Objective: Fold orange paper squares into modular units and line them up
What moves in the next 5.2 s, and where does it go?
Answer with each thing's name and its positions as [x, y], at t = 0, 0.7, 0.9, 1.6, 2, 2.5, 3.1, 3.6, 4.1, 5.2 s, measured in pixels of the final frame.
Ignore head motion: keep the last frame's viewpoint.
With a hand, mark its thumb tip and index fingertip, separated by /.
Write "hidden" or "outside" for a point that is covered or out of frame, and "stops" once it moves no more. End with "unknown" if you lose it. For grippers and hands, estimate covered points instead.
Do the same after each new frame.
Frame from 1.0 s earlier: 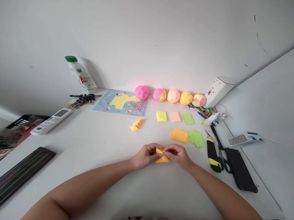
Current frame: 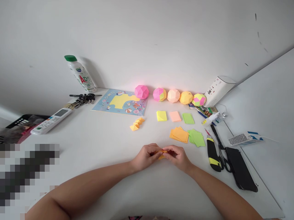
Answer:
left hand: [162, 152]/[166, 154] [162, 152]/[166, 154] [163, 152]/[166, 154] [162, 152]/[163, 157] [162, 152]/[161, 158] [161, 150]/[158, 156] [162, 148]/[161, 153] [162, 149]/[161, 143] [160, 147]/[162, 149] [156, 160]/[164, 157]
right hand: [164, 154]/[163, 152] [164, 152]/[165, 154] [165, 152]/[166, 155] [165, 153]/[166, 155] [166, 151]/[166, 155] [169, 147]/[170, 151] [165, 162]/[162, 159] [169, 155]/[164, 151] [171, 151]/[168, 151] [166, 156]/[164, 152]

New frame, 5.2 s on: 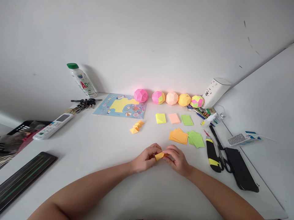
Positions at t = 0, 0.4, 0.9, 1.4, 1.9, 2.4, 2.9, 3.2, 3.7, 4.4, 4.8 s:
folded orange paper: [160, 156] [160, 154] [162, 153] [161, 156] [164, 149] [161, 153] [160, 155] [159, 156] [159, 157] [159, 157] [158, 154]
left hand: [156, 162]/[164, 158] [161, 156]/[164, 150] [161, 153]/[166, 155] [161, 152]/[161, 158] [158, 146]/[157, 156] [161, 150]/[159, 162] [161, 151]/[160, 161] [160, 150]/[159, 160] stops
right hand: [165, 157]/[163, 154] [165, 156]/[164, 155] [165, 154]/[165, 153] [165, 153]/[166, 157] [170, 152]/[170, 155] [166, 160]/[161, 161] [165, 161]/[161, 165] [164, 164]/[161, 161] [165, 162]/[163, 160] [167, 161]/[163, 160] [165, 161]/[159, 162]

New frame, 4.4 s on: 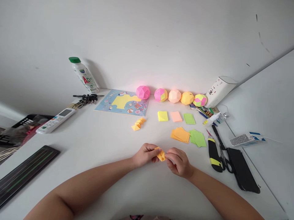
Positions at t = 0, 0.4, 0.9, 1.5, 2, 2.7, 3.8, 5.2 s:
left hand: [162, 149]/[160, 159] [162, 148]/[159, 157] [162, 145]/[159, 156] [162, 144]/[158, 154] [163, 146]/[160, 155] [163, 147]/[165, 152] [163, 142]/[164, 153] [164, 147]/[164, 155]

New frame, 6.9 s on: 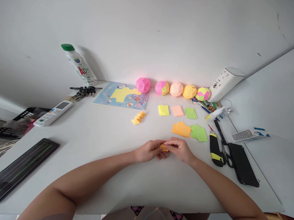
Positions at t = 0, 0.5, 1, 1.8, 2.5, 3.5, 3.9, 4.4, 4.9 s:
folded orange paper: [164, 148] [164, 148] [164, 148] [169, 142] [166, 145] [164, 143] [165, 144] [165, 142] [163, 141]
left hand: [166, 148]/[171, 146] [165, 147]/[169, 142] [165, 149]/[168, 142] [164, 144]/[161, 148] [163, 143]/[162, 147] [165, 144]/[161, 148] [166, 145]/[160, 148] [166, 144]/[159, 147] [163, 139]/[161, 144]
right hand: [166, 146]/[163, 146] [165, 147]/[164, 148] [166, 146]/[167, 150] [170, 139]/[170, 142] [168, 142]/[168, 146] [167, 147]/[167, 150] [167, 148]/[167, 149] [168, 146]/[170, 149] [168, 146]/[167, 147]

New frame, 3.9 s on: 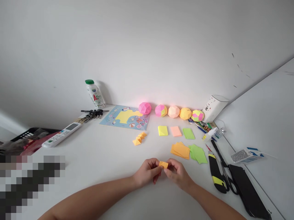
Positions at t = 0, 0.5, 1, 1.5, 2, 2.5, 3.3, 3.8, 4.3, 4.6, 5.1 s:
left hand: [164, 165]/[159, 170] [164, 164]/[158, 168] [162, 159]/[160, 166] [162, 162]/[165, 163] [163, 165]/[167, 165] [163, 167]/[165, 163] [163, 168]/[165, 162] [164, 173]/[167, 165] [164, 173]/[166, 164] [164, 171]/[167, 166] [164, 168]/[157, 171]
right hand: [165, 169]/[166, 171] [166, 167]/[169, 171] [167, 167]/[166, 168] [166, 169]/[162, 170] [165, 167]/[165, 167] [166, 165]/[167, 164] [166, 170]/[165, 171] [165, 174]/[163, 173] [165, 174]/[163, 172] stops

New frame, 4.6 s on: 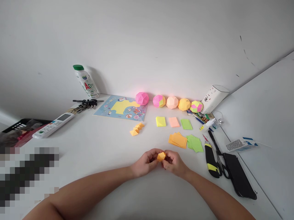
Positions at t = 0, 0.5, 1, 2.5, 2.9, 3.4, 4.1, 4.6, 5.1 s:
left hand: [162, 161]/[165, 155] [162, 157]/[155, 160] [162, 157]/[157, 159] [162, 155]/[156, 158] [161, 152]/[160, 156] [161, 153]/[157, 159] [161, 154]/[156, 160] [161, 154]/[157, 160] [162, 157]/[158, 162]
right hand: [162, 162]/[161, 160] [162, 159]/[161, 159] [162, 159]/[161, 161] [164, 159]/[164, 159] [163, 159]/[159, 160] [163, 158]/[162, 159] [164, 157]/[164, 161] [162, 158]/[165, 155] [163, 156]/[167, 161]

